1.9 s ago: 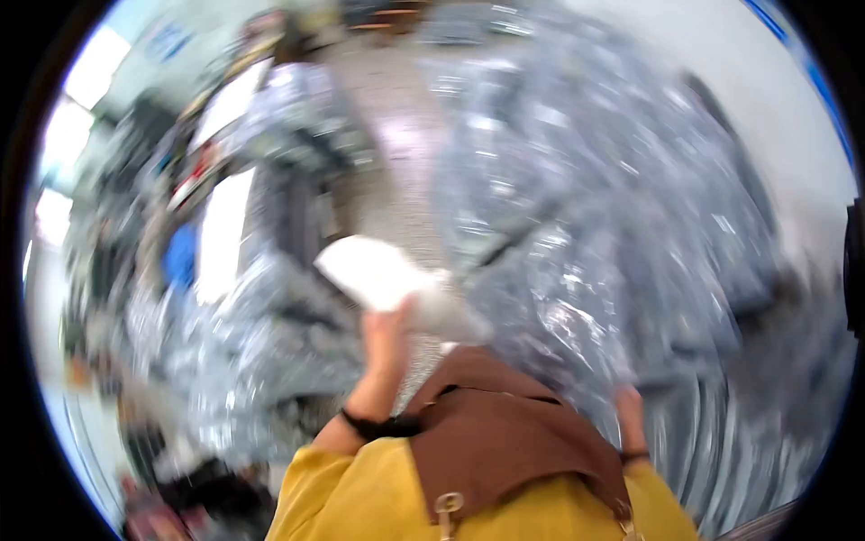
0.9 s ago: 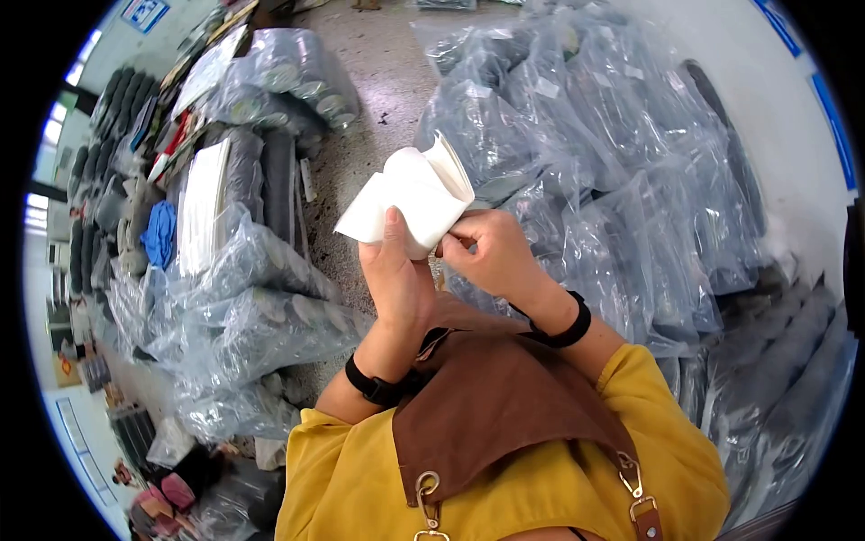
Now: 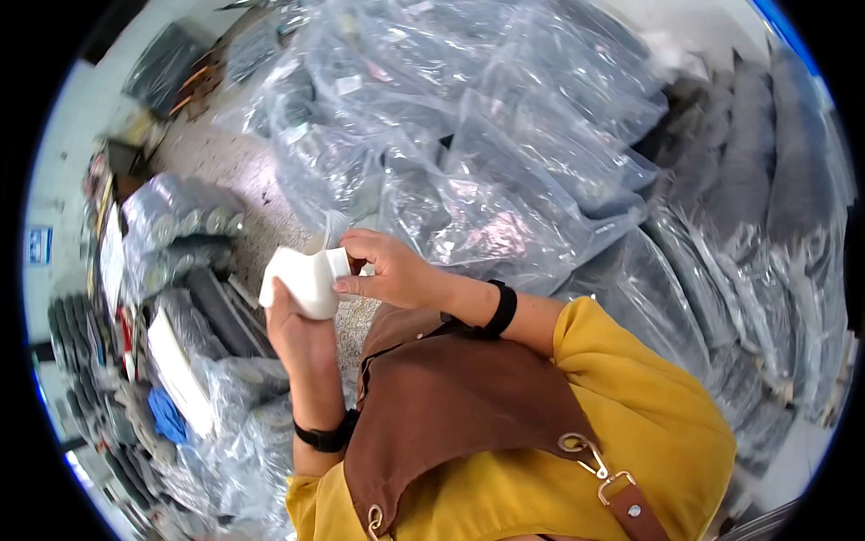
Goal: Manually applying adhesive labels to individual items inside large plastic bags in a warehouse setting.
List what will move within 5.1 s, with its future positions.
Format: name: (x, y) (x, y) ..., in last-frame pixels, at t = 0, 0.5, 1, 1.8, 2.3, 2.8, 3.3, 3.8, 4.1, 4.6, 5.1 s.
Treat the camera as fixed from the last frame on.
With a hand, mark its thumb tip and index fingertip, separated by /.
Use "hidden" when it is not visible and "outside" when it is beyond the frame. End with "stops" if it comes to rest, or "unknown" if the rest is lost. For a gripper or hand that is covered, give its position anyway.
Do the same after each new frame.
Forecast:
bunch of white label strips: (303, 280) (317, 294) (308, 288) (316, 189) (317, 163) (421, 180) (370, 219) (344, 250) (327, 251) (328, 239) (334, 190)
small white adhesive label: (338, 262) (528, 202) (485, 250) hidden hidden hidden (474, 248) stops
small white adhesive label: hidden hidden hidden hidden hidden hidden (576, 178) (544, 211) (555, 205) (576, 193) (557, 199)
left hand: (272, 277)/(288, 254) (254, 292)/(267, 276) (255, 274)/(268, 262) (286, 171)/(304, 161) (360, 171)/(357, 159) (421, 173)/(422, 162) (349, 200)/(350, 188) (318, 232)/(318, 222) (302, 234)/(307, 223) (307, 218)/(309, 207) (371, 225)/(372, 207)
right hand: (342, 290)/(337, 266) (531, 200)/(521, 207) (486, 245)/(479, 250) (357, 217)/(375, 211) (392, 193)/(392, 201) (457, 204)/(454, 197) (573, 177)/(570, 174) (532, 187)/(523, 209) (548, 202)/(538, 196) (583, 186)/(586, 184) (520, 204)/(528, 200)

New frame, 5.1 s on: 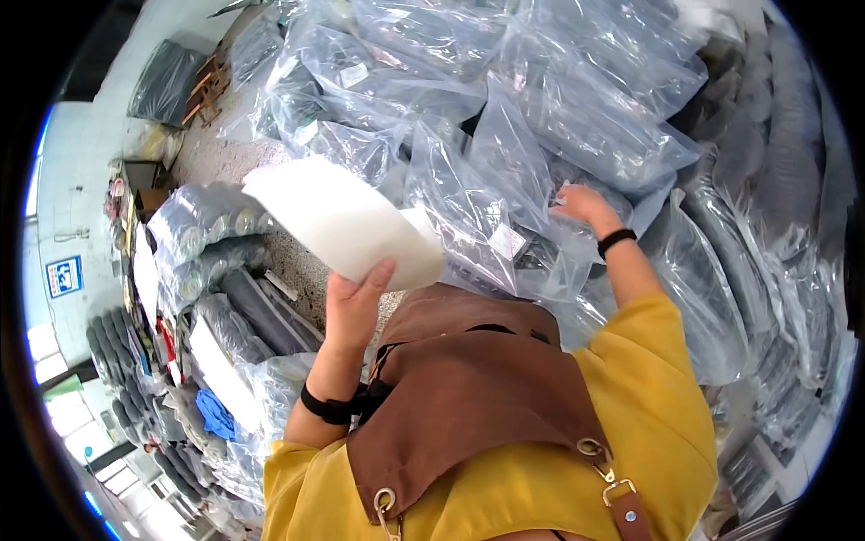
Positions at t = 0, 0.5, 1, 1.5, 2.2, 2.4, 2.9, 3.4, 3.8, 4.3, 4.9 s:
bunch of white label strips: (345, 223) (363, 208) (273, 214) (279, 237) (363, 187) (364, 177) (297, 169) (353, 178) (378, 191) (364, 208) (312, 199)
left hand: (390, 257)/(389, 237) (361, 277)/(378, 259) (273, 266)/(286, 250) (256, 266)/(262, 240) (347, 242)/(351, 220) (359, 250)/(361, 231) (302, 234)/(294, 229) (350, 259)/(334, 256) (348, 248)/(352, 245) (337, 244)/(347, 233) (288, 238)/(304, 233)
right hand: (553, 198)/(561, 192) (396, 271)/(415, 253) (399, 241)/(397, 227) (305, 254)/(307, 241) (382, 213)/(366, 198) (384, 215)/(373, 198) outside (398, 272)/(411, 250) (398, 262)/(414, 237) (392, 241)/(404, 224) (335, 236)/(349, 233)

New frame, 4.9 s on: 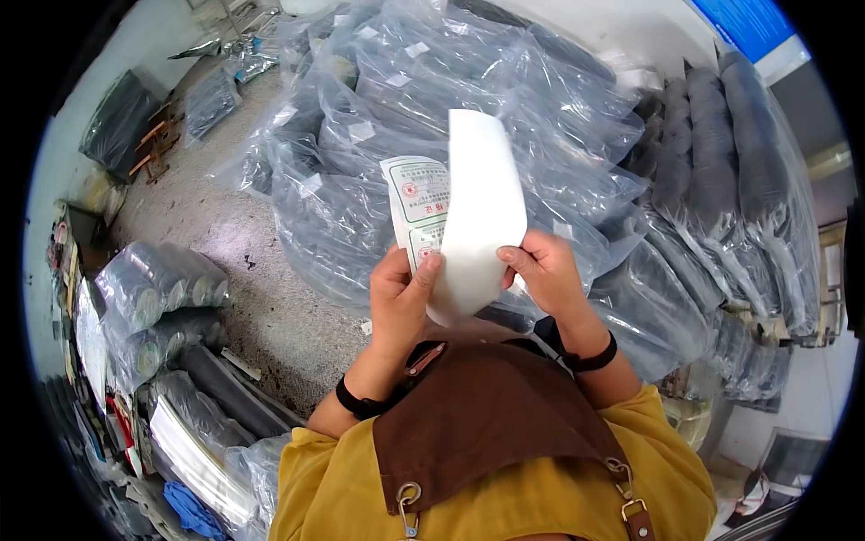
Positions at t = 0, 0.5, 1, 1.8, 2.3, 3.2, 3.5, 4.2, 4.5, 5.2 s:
bunch of white label strips: (462, 216) (430, 229) (387, 246) (516, 238) (601, 236) (610, 227) (614, 230) (604, 238) (551, 250) (539, 217)
small white adhesive label: hidden hidden hidden hidden hidden hidden hidden (623, 199) (581, 190) (572, 175)
left hand: (437, 253)/(445, 252) (419, 271)/(421, 265) (355, 273)/(367, 252) (498, 254)/(497, 246) (593, 247)/(592, 243) (609, 235)/(607, 225) (612, 241)/(610, 232) (603, 253)/(603, 241) (555, 269)/(551, 259) (546, 232)/(535, 221)
right hand: (497, 246)/(492, 248) (478, 256)/(474, 254) (562, 219)/(552, 222) (556, 251)/(546, 243) (614, 244)/(619, 224) (618, 227)/(618, 213) (623, 229)/(624, 220) (629, 193)/(624, 196) (581, 188)/(578, 190) (565, 188)/(568, 188)

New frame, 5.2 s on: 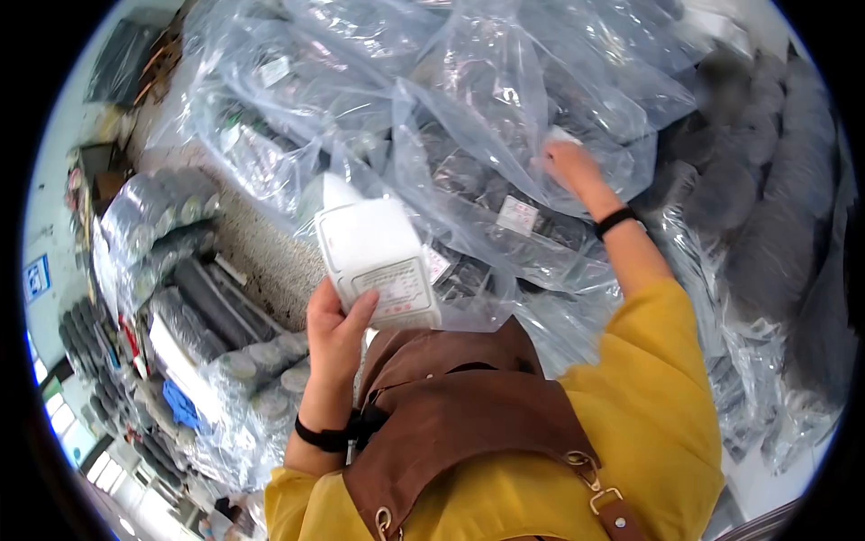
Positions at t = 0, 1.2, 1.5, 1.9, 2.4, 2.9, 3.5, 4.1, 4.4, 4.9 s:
bunch of white label strips: (376, 260) (388, 236) (435, 222) (476, 219) (410, 318) (240, 386) (226, 341) (373, 299) (389, 288) (411, 274)
small white adhesive label: hidden hidden hidden hidden hidden (286, 407) (615, 295) (632, 83) (630, 78) (617, 58)
left hand: (373, 290)/(366, 265) (432, 305)/(419, 273) (474, 302)/(453, 252) (501, 290)/(485, 247) (415, 371)/(410, 321) (249, 407)/(235, 366) (201, 359)/(194, 326) (332, 319)/(312, 283) (371, 307)/(342, 277) (394, 295)/(360, 264)
right hand: (543, 156)/(551, 156) (452, 310)/(445, 303) (493, 303)/(484, 296) (527, 295)/(516, 288) (428, 398)/(432, 365) (279, 425)/(285, 397) (627, 307)/(629, 278) (636, 81)/(637, 76) (642, 73)/(628, 71) (620, 52)/(607, 60)

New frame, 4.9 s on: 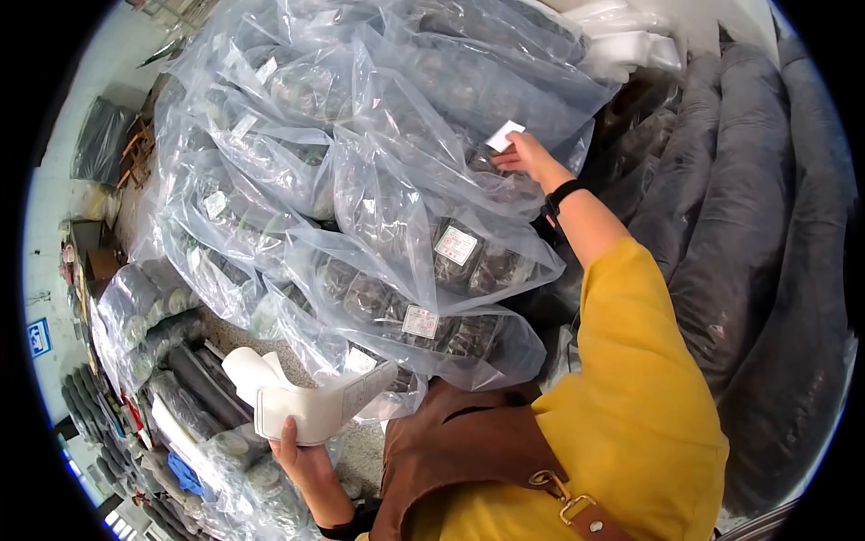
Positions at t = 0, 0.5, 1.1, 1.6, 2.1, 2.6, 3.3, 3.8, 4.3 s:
bunch of white label strips: (304, 403) (276, 387) (246, 411) (252, 410) (274, 383) (283, 386) (269, 415) (274, 436) (292, 434)
small white adhesive label: (506, 137) (505, 146) (505, 157) stops
small white adhesive label: hidden hidden hidden hidden hidden hidden hidden (550, 18) (542, 62)
left hand: (289, 420)/(272, 396) (248, 397)/(240, 378) (241, 410)/(232, 397) (281, 417)/(263, 397) (325, 395)/(306, 377) (323, 396)/(302, 378) (297, 419)/(270, 393) (239, 455)/(236, 434) (255, 447)/(252, 432)
right hand: (506, 131)/(496, 141) (457, 161)/(470, 154) (283, 365)/(292, 341) (306, 403)/(309, 398) (338, 387)/(337, 390) (351, 380)/(346, 387) (323, 401)/(327, 389) (558, 28)/(546, 29) (546, 63)/(553, 66)

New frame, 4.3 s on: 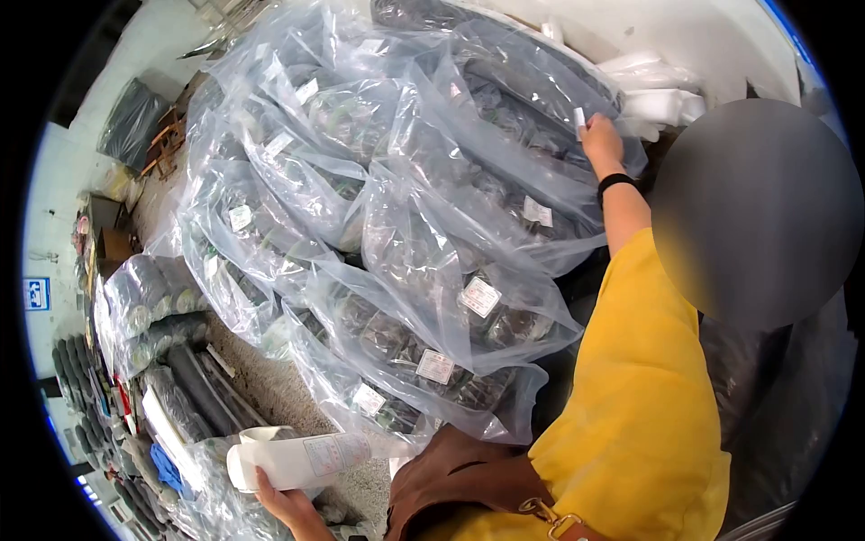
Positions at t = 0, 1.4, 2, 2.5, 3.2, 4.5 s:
bunch of white label strips: (295, 460) outside (209, 529) (171, 504) (144, 471) (143, 479)
left hand: (255, 467)/(253, 451) outside (209, 537)/(211, 536) (163, 512)/(165, 510) (138, 478)/(139, 479) (138, 484)/(141, 484)
right hand: (584, 120)/(591, 124) (250, 535)/(252, 529) (205, 506)/(205, 504) (167, 478)/(170, 479) (137, 437)/(142, 440) (136, 449)/(136, 450)

